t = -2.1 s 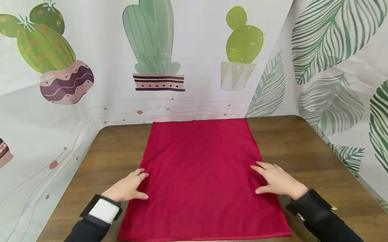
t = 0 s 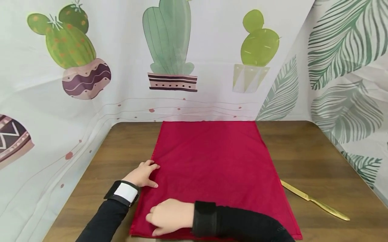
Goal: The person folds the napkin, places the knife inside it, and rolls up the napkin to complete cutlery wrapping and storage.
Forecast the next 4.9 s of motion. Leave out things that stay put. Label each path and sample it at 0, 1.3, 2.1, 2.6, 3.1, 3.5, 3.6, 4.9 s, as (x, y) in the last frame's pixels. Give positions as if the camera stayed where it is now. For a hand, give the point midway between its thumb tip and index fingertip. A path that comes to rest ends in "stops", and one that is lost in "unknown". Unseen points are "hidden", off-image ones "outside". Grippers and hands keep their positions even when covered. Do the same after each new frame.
red cloth napkin: (213, 172) (216, 174) (222, 179) (225, 182) (218, 183) (224, 183) (224, 179) (212, 177)
left hand: (156, 176) (150, 173) (145, 173) (135, 173) (126, 183) (120, 189) (119, 190) (117, 195)
right hand: (154, 226) (157, 218) outside outside (257, 222) (246, 154) (242, 140) (216, 134)

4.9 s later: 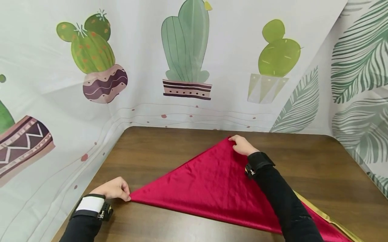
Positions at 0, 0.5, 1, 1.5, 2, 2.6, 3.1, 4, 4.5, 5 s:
left hand: (127, 199) (125, 200) (126, 200) (126, 199) (138, 190) (160, 176) (166, 174) (153, 178) (126, 196) (119, 202)
right hand: (228, 142) (227, 144) (226, 146) (224, 147) (234, 168) (286, 230) (300, 236) (296, 219) (322, 216) (327, 219)

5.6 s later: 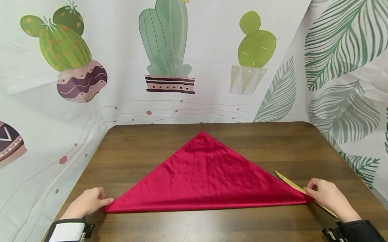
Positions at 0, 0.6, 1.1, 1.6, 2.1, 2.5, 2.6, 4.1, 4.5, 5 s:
right hand: (301, 189) (221, 168) (216, 173) (214, 168) (202, 162) (218, 161) unknown

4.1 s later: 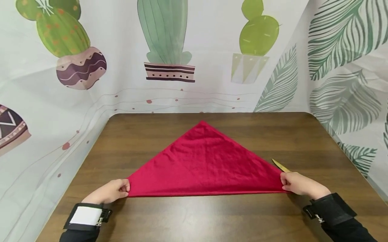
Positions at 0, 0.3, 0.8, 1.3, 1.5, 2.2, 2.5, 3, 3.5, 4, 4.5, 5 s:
red cloth napkin: (204, 166) (204, 165) (204, 167) (203, 166) (203, 166) (203, 166) (203, 166) (203, 166) (203, 166) (203, 167) (203, 167) (213, 150)
gold table knife: (281, 167) (281, 167) (281, 167) (300, 184) (299, 179) (236, 170) (213, 179) (204, 188) stops
left hand: (126, 193) (114, 191) (104, 193) (104, 194) (104, 195) (105, 198) (105, 200) (105, 200) (105, 199) (105, 196) (110, 178) (164, 158)
right hand: (280, 187) (295, 185) unknown

